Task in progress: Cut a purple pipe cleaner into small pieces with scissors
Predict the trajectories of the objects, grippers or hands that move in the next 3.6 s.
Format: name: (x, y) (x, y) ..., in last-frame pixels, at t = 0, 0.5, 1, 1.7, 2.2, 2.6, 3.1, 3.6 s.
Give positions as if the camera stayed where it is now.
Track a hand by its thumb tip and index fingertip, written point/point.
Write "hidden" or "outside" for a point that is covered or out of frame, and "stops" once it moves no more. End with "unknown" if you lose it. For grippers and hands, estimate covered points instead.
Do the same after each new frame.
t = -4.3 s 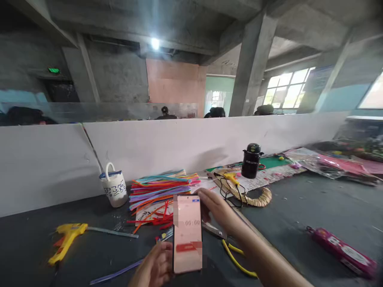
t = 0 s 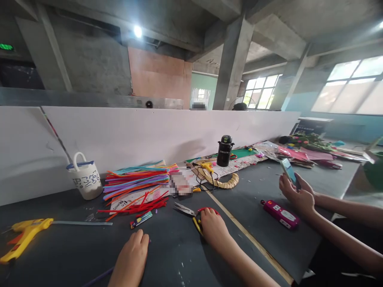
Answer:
scissors with yellow and red handles: (197, 217) (155, 229) (161, 226) (156, 215) (156, 234) (156, 235) (151, 252) (144, 254)
purple pipe cleaner: (111, 270) (107, 282) (119, 286) outside outside outside outside outside
left hand: (139, 244)/(149, 246) (129, 256)/(127, 272) (133, 272)/(133, 281) (121, 260)/(121, 269) (109, 279)/outside outside outside (123, 276)/outside
right hand: (200, 222)/(201, 218) (148, 243)/(149, 247) (161, 232)/(157, 229) (157, 223)/(155, 222) (155, 244)/(153, 243) (142, 259)/(151, 255) (137, 278)/(147, 273) (127, 276)/(134, 275)

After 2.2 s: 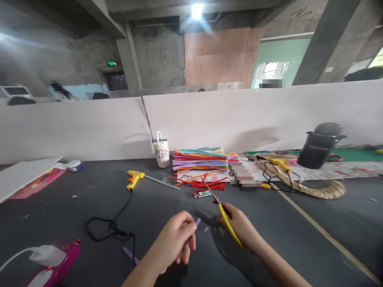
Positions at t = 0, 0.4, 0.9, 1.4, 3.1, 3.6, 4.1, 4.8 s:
scissors with yellow and red handles: (221, 209) (226, 208) (228, 219) (223, 217) (238, 215) (227, 234) (225, 222) (246, 208)
purple pipe cleaner: (162, 249) (150, 269) (156, 267) (171, 255) hidden hidden (181, 228) (174, 233)
left hand: (195, 222)/(196, 230) (180, 236)/(182, 243) (195, 236)/(196, 242) (207, 225)/(205, 235) unknown
right hand: (221, 217)/(220, 215) (214, 222)/(221, 223) (216, 232)/(224, 234) (211, 226)/(214, 229) (224, 222)/(229, 227) (215, 238)/(220, 241) (218, 229)/(217, 241) (239, 203)/(233, 219)

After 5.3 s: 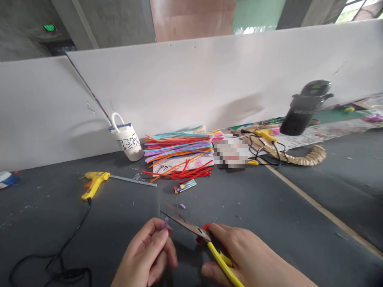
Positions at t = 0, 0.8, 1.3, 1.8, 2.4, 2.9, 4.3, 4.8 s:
scissors with yellow and red handles: (209, 244) (205, 261) (204, 261) (202, 262) (197, 240) (190, 240) (194, 230) (190, 238)
purple pipe cleaner: (157, 246) (162, 252) (163, 253) (164, 252) (163, 232) (158, 233) (149, 229) (151, 230)
left hand: (168, 225)/(172, 236) (170, 231)/(173, 251) (173, 234)/(174, 252) (174, 235)/(173, 247) (172, 216)/(169, 228) (167, 218)/(163, 229) (158, 211)/(160, 216) (160, 213)/(162, 222)
right hand: (204, 269)/(209, 253) (202, 286)/outside (202, 284)/outside outside (192, 258)/(214, 266) (183, 254)/(207, 265) (186, 249)/(198, 240) (181, 256)/(196, 264)

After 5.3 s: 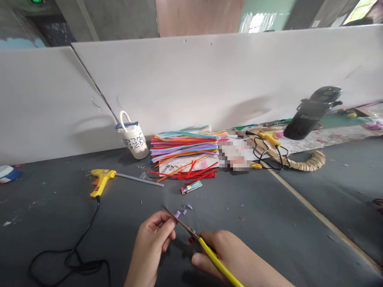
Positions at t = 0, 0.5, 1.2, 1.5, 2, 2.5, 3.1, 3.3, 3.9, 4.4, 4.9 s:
scissors with yellow and red handles: (200, 241) (202, 241) (210, 228) (209, 221) (200, 241) (201, 241) (203, 242) (201, 240) (212, 236) (209, 232) (203, 240)
purple pipe cleaner: (166, 234) (168, 234) (179, 259) (172, 231) (166, 233) (169, 234) (171, 235) (170, 240) (177, 265) (165, 233) (168, 235)
left hand: (176, 217)/(175, 228) (178, 217)/(176, 228) (200, 234)/(196, 246) (183, 220)/(181, 230) (176, 219)/(176, 227) (179, 219)/(178, 227) (180, 220)/(178, 232) (182, 221)/(180, 232) (201, 237)/(198, 244) (173, 215)/(173, 222) (176, 218)/(179, 223)
right hand: (194, 258)/(208, 265) (194, 252)/(208, 268) (205, 241)/(204, 240) (199, 238)/(208, 238) (191, 262)/(204, 261) (193, 260)/(205, 262) (199, 256)/(207, 266) (198, 253)/(206, 259) (206, 243)/(207, 247) (200, 250)/(210, 246) (197, 258)/(212, 262)

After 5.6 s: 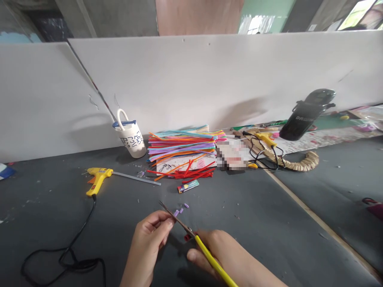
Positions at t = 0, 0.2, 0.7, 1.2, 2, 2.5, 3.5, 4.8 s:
scissors with yellow and red handles: (197, 238) (198, 239) (209, 223) (212, 225) (198, 241) (198, 241) (211, 229) (196, 239)
purple pipe cleaner: (165, 233) (165, 233) (174, 250) (178, 249) (164, 237) (165, 237) (174, 259) (165, 238)
left hand: (174, 217)/(176, 224) (174, 217)/(175, 225) (189, 227)/(187, 240) (191, 228)/(187, 236) (172, 219)/(173, 227) (174, 219)/(175, 229) (196, 234)/(193, 242) (174, 217)/(174, 225)
right hand: (189, 254)/(203, 262) (190, 251)/(203, 263) (197, 240)/(197, 239) (199, 236)/(204, 237) (189, 262)/(205, 262) (191, 258)/(205, 265) (200, 234)/(202, 238) (187, 257)/(200, 261)

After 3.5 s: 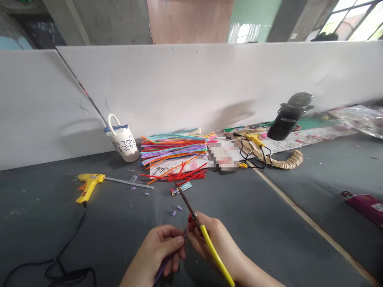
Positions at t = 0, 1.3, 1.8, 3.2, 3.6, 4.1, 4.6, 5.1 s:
scissors with yellow and red handles: (202, 229) (188, 240) (189, 241) (189, 241) (188, 241) (188, 241) (190, 241) (197, 226)
purple pipe cleaner: (165, 261) (156, 241) (149, 262) (149, 260) (148, 262) (148, 261) (150, 262) (156, 262)
left hand: (188, 235)/(185, 243) (166, 219)/(166, 227) (167, 220)/(165, 231) (163, 219)/(165, 228) (164, 220)/(165, 228) (165, 220)/(167, 228) (167, 222)/(166, 231) (177, 227)/(175, 239)
right hand: (192, 235)/(193, 239) (178, 258)/(192, 262) (184, 254)/(194, 267) (180, 261)/(195, 259) (180, 261)/(195, 261) (178, 262)/(194, 264) (183, 253)/(193, 268) (189, 242)/(186, 239)

